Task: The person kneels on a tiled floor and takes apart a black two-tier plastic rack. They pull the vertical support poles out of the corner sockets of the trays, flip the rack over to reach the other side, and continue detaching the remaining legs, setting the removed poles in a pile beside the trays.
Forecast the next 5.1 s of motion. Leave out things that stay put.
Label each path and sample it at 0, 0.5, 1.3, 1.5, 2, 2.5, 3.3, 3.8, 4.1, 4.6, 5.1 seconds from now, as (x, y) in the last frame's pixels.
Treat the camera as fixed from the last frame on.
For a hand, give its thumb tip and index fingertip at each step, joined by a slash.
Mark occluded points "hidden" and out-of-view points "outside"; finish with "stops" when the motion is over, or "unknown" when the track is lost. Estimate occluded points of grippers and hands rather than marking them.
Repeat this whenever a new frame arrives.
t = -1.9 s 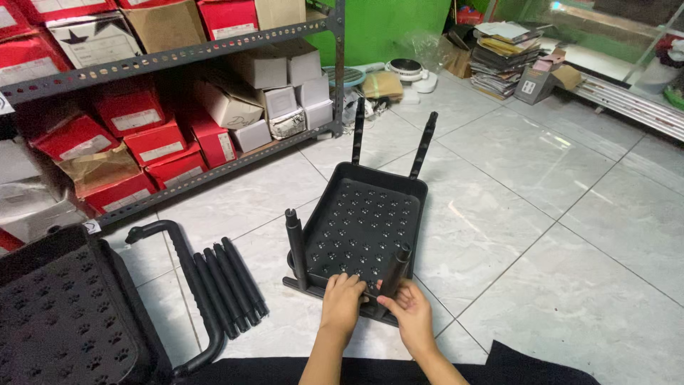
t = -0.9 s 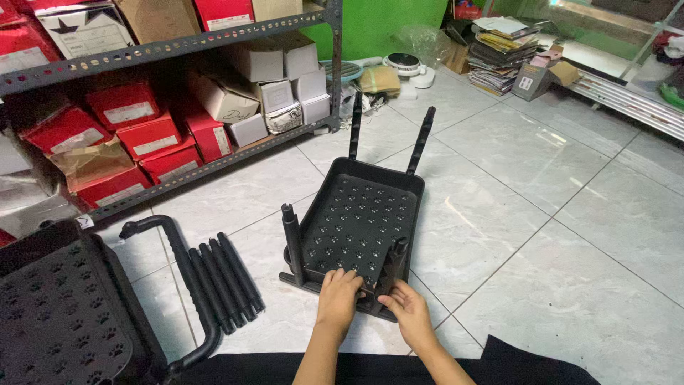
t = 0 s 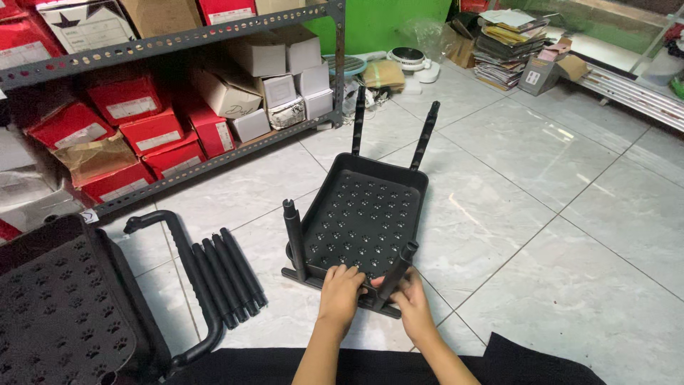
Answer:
black plastic support pole: (397, 273) (390, 268) (397, 262) (388, 268) (380, 267) (401, 246) (384, 248) (279, 271) (262, 263) (249, 259) (248, 259)
left hand: (362, 289)/(362, 283) (362, 289)/(363, 282) (363, 288)/(362, 282) (362, 288)/(363, 281) (360, 288)/(362, 279) (363, 288)/(364, 278) (353, 286)/(351, 272) (251, 277)/(242, 267) (240, 283)/(236, 270) (247, 289)/(239, 269) (253, 282)/(246, 262)
right hand: (391, 289)/(392, 270) (383, 293)/(386, 272) (381, 289)/(383, 271) (382, 289)/(379, 269) (377, 293)/(384, 278) (393, 279)/(388, 266) (379, 288)/(376, 272) (290, 304)/(295, 293) (270, 289)/(281, 281) (261, 281)/(268, 273) (270, 290)/(267, 274)

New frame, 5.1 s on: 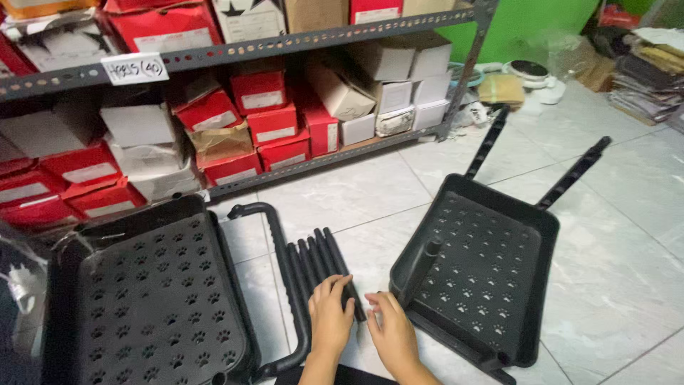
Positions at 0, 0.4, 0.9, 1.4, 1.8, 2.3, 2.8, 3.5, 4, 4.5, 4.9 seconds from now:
black paw-print rack tray: (479, 267) (477, 268) (487, 274) (500, 277) (503, 273) stops
black plastic support pole: (419, 275) (419, 275) (453, 312) (569, 372) (569, 372) (588, 369) (584, 367) (562, 352) (556, 354) (561, 356) (583, 371)
left hand: (352, 302)/(348, 278) (392, 299)/(405, 271) (409, 320)/(421, 308) (455, 345)/(461, 338) (482, 353)/(480, 348) stops
right hand: (369, 316)/(368, 298) (417, 310)/(429, 287) (452, 340)/(443, 325) (494, 352)/(489, 346) (518, 358)/(507, 344) (490, 345)/(520, 342) (492, 346)/(506, 338) (484, 346)/(494, 329) (489, 349)/(485, 323) (524, 336)/(498, 315) (517, 322)/(500, 340)

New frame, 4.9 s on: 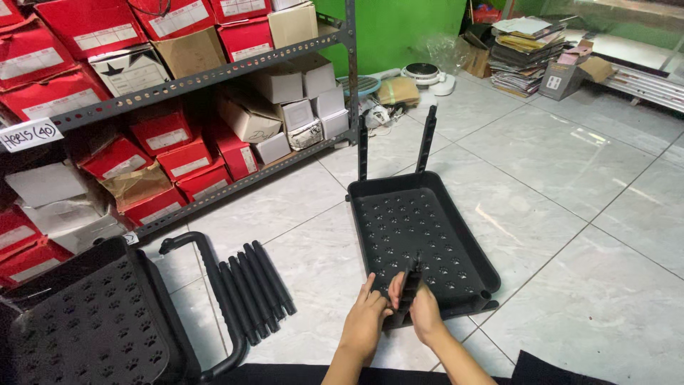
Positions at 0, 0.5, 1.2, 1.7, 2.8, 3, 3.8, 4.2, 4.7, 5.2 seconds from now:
right hand: (411, 277)/(401, 296) (427, 281)/(403, 280) (396, 306)/(407, 290) (399, 305)/(403, 283) (401, 308)/(402, 288) (390, 306)/(405, 286) (395, 308)/(411, 282) (396, 309)/(400, 290) (393, 309)/(402, 289) (399, 310)/(398, 290)

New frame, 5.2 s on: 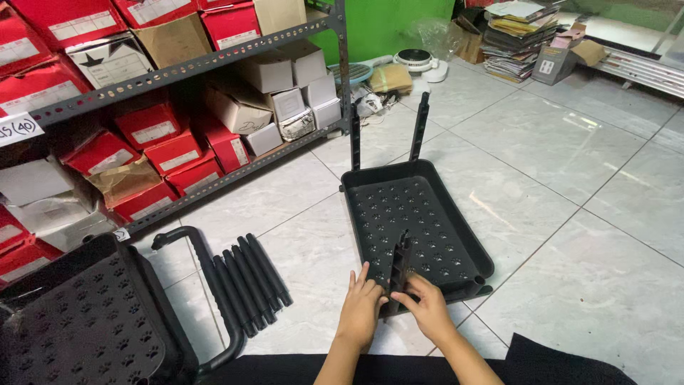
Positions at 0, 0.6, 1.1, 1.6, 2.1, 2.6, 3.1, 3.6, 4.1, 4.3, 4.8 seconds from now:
black plastic support pole: (399, 268) (397, 277) (392, 263) (393, 268) (397, 259) (396, 257) (396, 245) (329, 256) (293, 268) (286, 266) (278, 265)
left hand: (385, 298)/(384, 295) (381, 296)/(382, 296) (385, 298)/(383, 295) (384, 297)/(386, 290) (385, 298)/(383, 296) (386, 298)/(383, 296) (386, 301)/(384, 299) (300, 278)/(298, 265) (278, 286)/(270, 270) (283, 286)/(272, 269) (285, 287)/(276, 270)
right hand: (394, 295)/(393, 276) (384, 303)/(392, 276) (391, 292)/(400, 272) (385, 289)/(401, 272) (392, 286)/(395, 266) (397, 284)/(391, 267) (397, 269)/(386, 258) (336, 282)/(338, 270) (299, 285)/(305, 273) (293, 283)/(297, 272) (295, 280)/(293, 264)

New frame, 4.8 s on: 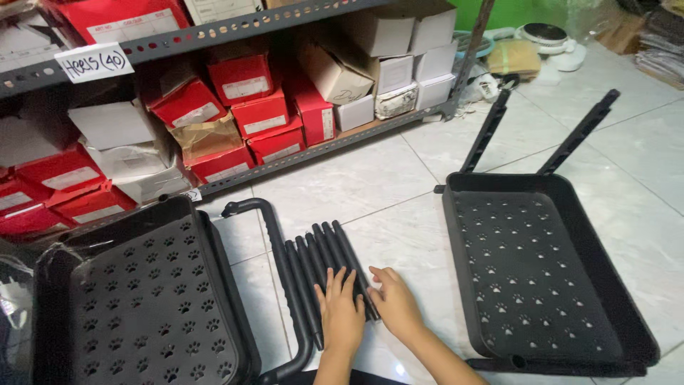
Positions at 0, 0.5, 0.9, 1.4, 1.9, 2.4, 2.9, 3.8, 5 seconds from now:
black paw-print rack tray: (534, 269) (529, 270) (542, 276) (534, 276) (527, 275) (529, 276) (526, 277) (542, 280) (548, 277)
black plastic support pole: (486, 132) (486, 132) (486, 132) (486, 132) (486, 132) (486, 132) (486, 132) (486, 132) (457, 288)
left hand: (359, 297)/(351, 273) (442, 323)/(453, 281) (469, 304)/(483, 282) (496, 339)/(510, 320) (451, 280)/(459, 254) (454, 302)/(468, 278) (460, 333)/(478, 306) (442, 334)/(450, 304) (467, 344)/(457, 285)
right hand: (371, 292)/(371, 271) (457, 308)/(473, 271) (484, 330)/(485, 293) (536, 378)/(516, 330) (493, 315)/(488, 279) (504, 339)/(491, 296) (522, 357)/(510, 317) (481, 341)/(464, 313) (473, 331)/(499, 299)

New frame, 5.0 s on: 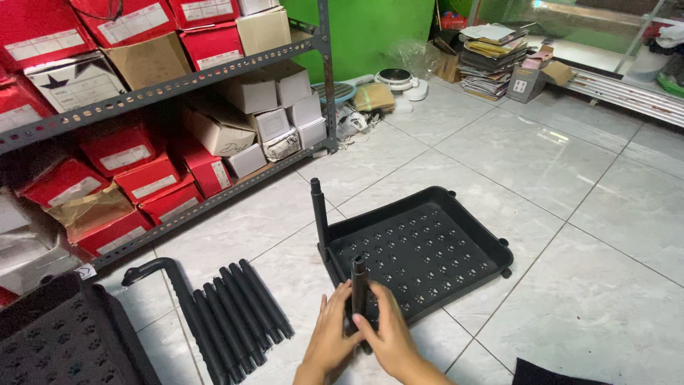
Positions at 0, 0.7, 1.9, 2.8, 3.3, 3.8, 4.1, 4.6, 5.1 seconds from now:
black plastic support pole: (359, 290) (381, 302) (407, 318) (409, 317) (411, 313) (410, 317) (409, 316) (410, 321) (411, 313)
left hand: (368, 332)/(350, 285) (393, 342)/(374, 309) (411, 344)/(384, 300) (416, 342)/(385, 303) (415, 342)/(383, 314) (417, 344)/(384, 312) (417, 345)/(385, 308) (413, 343)/(383, 314) (417, 342)/(384, 319)
right hand: (358, 316)/(372, 284) (391, 297)/(373, 287) (427, 286)/(395, 305) (418, 284)/(394, 299) (391, 315)/(403, 300) (402, 331)/(395, 306) (404, 328)/(394, 306) (425, 295)/(399, 307) (403, 279)/(411, 317)

